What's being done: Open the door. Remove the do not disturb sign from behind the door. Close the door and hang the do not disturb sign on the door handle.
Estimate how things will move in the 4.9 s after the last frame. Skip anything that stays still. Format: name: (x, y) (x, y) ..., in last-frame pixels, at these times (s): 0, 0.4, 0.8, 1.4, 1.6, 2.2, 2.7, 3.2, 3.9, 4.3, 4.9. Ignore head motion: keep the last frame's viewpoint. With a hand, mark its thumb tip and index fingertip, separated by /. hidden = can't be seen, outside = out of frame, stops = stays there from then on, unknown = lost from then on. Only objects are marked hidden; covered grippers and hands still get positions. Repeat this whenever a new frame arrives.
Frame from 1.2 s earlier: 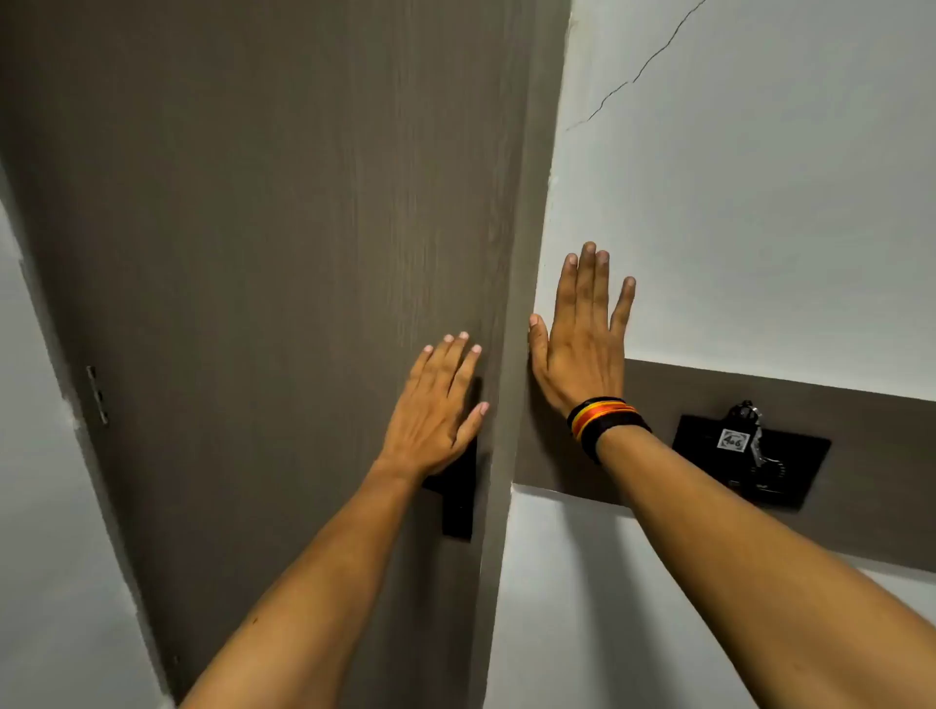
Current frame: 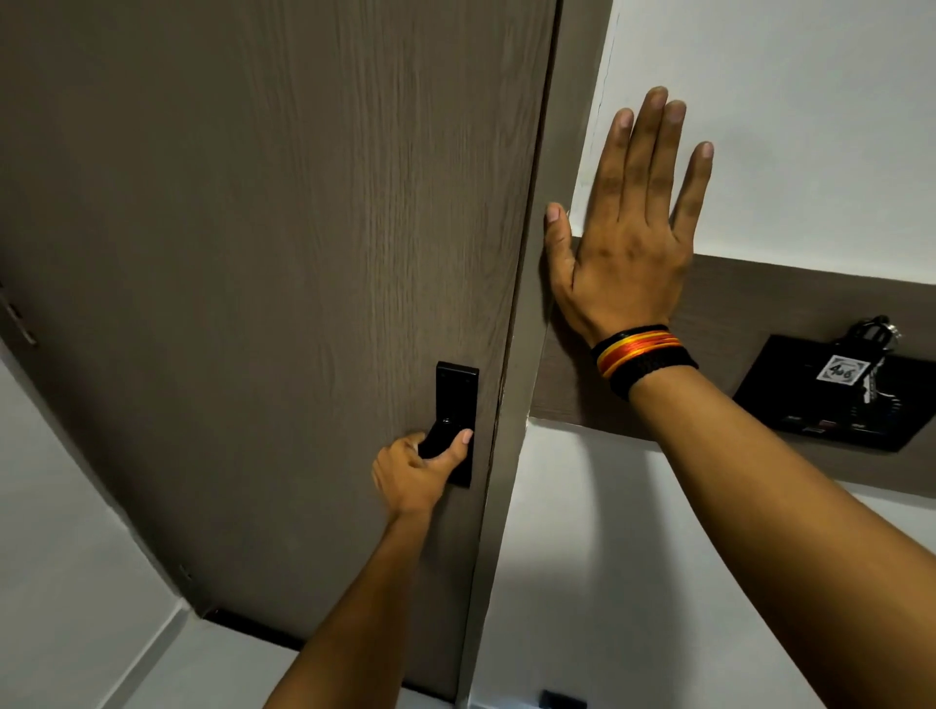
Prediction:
brown wooden door with black handle: (285, 322) (253, 348) (213, 394) (38, 490) outside outside outside (41, 471) (240, 376) (263, 330) (276, 320)
white do not disturb sign: hidden hidden hidden hidden outside outside (207, 612) (394, 480) (581, 406) (668, 380) (655, 375)
left hand: (470, 432)/(436, 467) (442, 486)/(380, 510) (376, 578)/(307, 562) outside/(94, 678) outside outside outside outside (401, 522)/(347, 578) (447, 434)/(414, 496) (466, 404)/(435, 461)
right hand: (557, 195)/(637, 112) (564, 328)/(582, 251) (476, 538)/(466, 498) outside outside outside/(63, 682) (168, 569)/(206, 596) (384, 400)/(402, 445) (575, 343)/(583, 384) (636, 326)/(669, 353) (618, 325)/(655, 354)

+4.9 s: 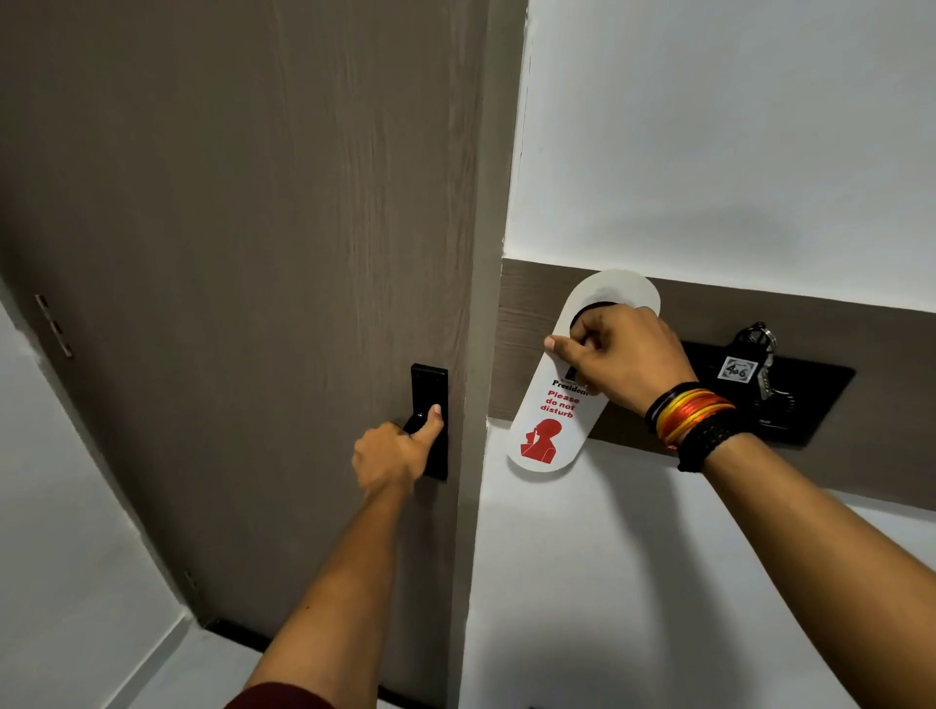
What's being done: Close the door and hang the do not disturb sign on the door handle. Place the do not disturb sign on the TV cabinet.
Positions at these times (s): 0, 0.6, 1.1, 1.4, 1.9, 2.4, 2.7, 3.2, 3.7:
brown wooden door with black handle: (266, 329) (265, 331) (241, 337) (241, 337) (241, 337) (241, 337) hidden hidden hidden
white do not disturb sign: (576, 374) (566, 375) (523, 391) (489, 399) (594, 445) outside outside outside outside
left hand: (435, 407)/(406, 459) (449, 411)/(397, 448) (455, 411)/(443, 412) (461, 420)/(468, 422) (550, 462)/(567, 469) outside outside outside outside
right hand: (543, 332)/(578, 357) (539, 331)/(566, 360) (496, 344)/(531, 370) (463, 348)/(480, 362) (638, 447)/(630, 461) outside outside outside outside

